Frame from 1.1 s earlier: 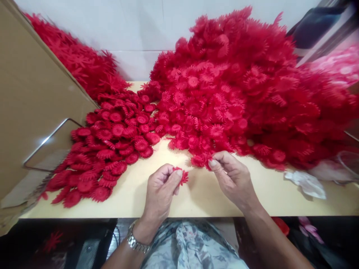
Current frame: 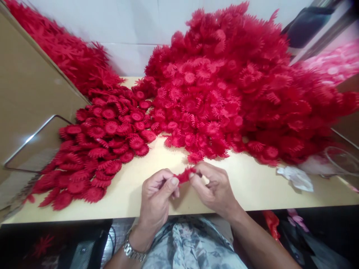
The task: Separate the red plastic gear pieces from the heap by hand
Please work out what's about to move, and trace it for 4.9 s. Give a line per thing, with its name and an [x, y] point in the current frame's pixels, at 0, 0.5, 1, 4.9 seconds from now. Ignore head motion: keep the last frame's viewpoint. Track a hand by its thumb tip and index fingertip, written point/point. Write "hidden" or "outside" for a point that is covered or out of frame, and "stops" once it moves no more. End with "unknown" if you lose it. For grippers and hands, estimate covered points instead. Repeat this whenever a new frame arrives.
red plastic gear piece: [183, 176] [185, 164] hidden hidden
red plastic gear piece: [190, 172] [188, 163] hidden hidden
left hand: [176, 176]/[175, 185] [176, 165]/[174, 161] unknown
right hand: [197, 171]/[201, 183] [194, 161]/[189, 170] [240, 81]/[235, 83] outside

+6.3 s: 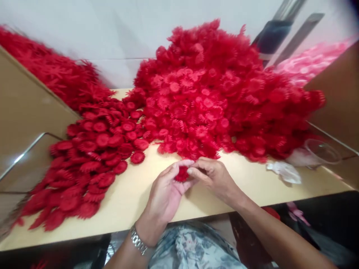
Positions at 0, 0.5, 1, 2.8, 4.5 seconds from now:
left hand: [180, 163]/[191, 161] [151, 160]/[150, 184] unknown
right hand: [188, 170]/[188, 177] [181, 169]/[180, 178] [241, 157]/[237, 154] [126, 163]/[131, 135] [136, 159]/[137, 129]

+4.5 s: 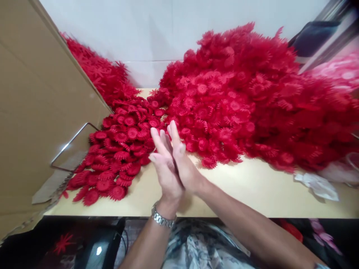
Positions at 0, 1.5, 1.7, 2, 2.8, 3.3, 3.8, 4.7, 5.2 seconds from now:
left hand: [154, 149]/[158, 131] [138, 147]/[163, 125] [147, 146]/[163, 131] [161, 143]/[168, 138] [154, 143]/[167, 140] [141, 141]/[162, 123] [144, 146]/[161, 125] [145, 150]/[163, 131] [156, 149]/[171, 134]
right hand: [178, 149]/[173, 124] [156, 132]/[159, 107] [132, 176]/[136, 133] [177, 117]/[167, 96] [161, 132]/[155, 132] [151, 158]/[152, 126] [163, 154]/[162, 124] [159, 157]/[160, 124] [161, 140]/[165, 111]

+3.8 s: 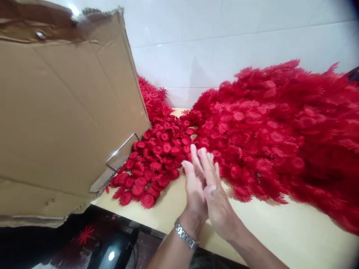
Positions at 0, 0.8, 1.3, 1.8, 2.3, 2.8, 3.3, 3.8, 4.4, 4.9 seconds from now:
stack of red plastic gear pieces: hidden hidden hidden [210, 187] [224, 200] [235, 209] [230, 195] [244, 195] [233, 192] [229, 195]
left hand: [183, 162]/[198, 145] [185, 165]/[200, 150] [193, 166]/[207, 155] [215, 187]/[214, 177] [233, 198]/[229, 195] [240, 200]/[239, 211] [242, 191]/[233, 189] [247, 192]/[253, 189] [229, 188]/[235, 186] [233, 193]/[235, 193]
right hand: [204, 174]/[203, 145] [200, 176]/[201, 144] [201, 159]/[205, 133] [237, 172]/[226, 168] [255, 201]/[244, 194] [238, 208]/[238, 217] [300, 137]/[294, 125] [240, 188]/[235, 191] [253, 171]/[250, 160] [249, 176]/[241, 180]

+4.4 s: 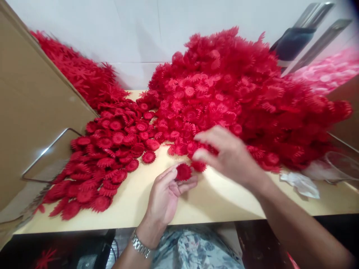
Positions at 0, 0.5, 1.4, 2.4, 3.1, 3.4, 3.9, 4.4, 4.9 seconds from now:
stack of red plastic gear pieces: [183, 172] [180, 176] [176, 178] [175, 183] [177, 182] [175, 181] [170, 178] [166, 181] [161, 180]
thin red plastic gear piece: hidden hidden hidden hidden hidden hidden [176, 169] [186, 165] [179, 169]
left hand: [180, 169]/[185, 165] [183, 173]/[186, 172] [179, 175]/[182, 176] [178, 178]/[179, 174] [179, 181]/[180, 172] [177, 179]/[178, 170] [170, 176]/[171, 169] [167, 177]/[166, 173] [175, 176]/[175, 179]
right hand: [199, 147]/[197, 137] [197, 153]/[192, 158] [191, 158]/[187, 165] [194, 154]/[187, 156] [177, 175]/[177, 180] [182, 172]/[176, 176] [180, 165]/[175, 169] [198, 155]/[193, 157] [183, 168]/[178, 171]

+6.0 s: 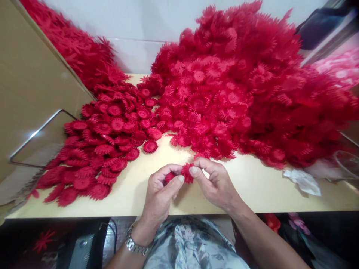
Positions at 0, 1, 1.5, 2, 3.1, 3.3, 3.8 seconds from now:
stack of red plastic gear pieces: [169, 178] hidden hidden [177, 172] [184, 179] [179, 177] [169, 173]
thin red plastic gear piece: [187, 173] [186, 169] [188, 152] [190, 132] hidden hidden hidden
thin red plastic gear piece: hidden hidden hidden hidden hidden [192, 150] [182, 159]
left hand: [184, 175]/[184, 172] [183, 164]/[179, 170] unknown
right hand: [191, 168]/[195, 180] [257, 94]/[248, 83] [258, 61]/[249, 76] [210, 126]/[200, 136] [184, 169]/[182, 174] [200, 152]/[195, 158] [192, 160]/[184, 156]

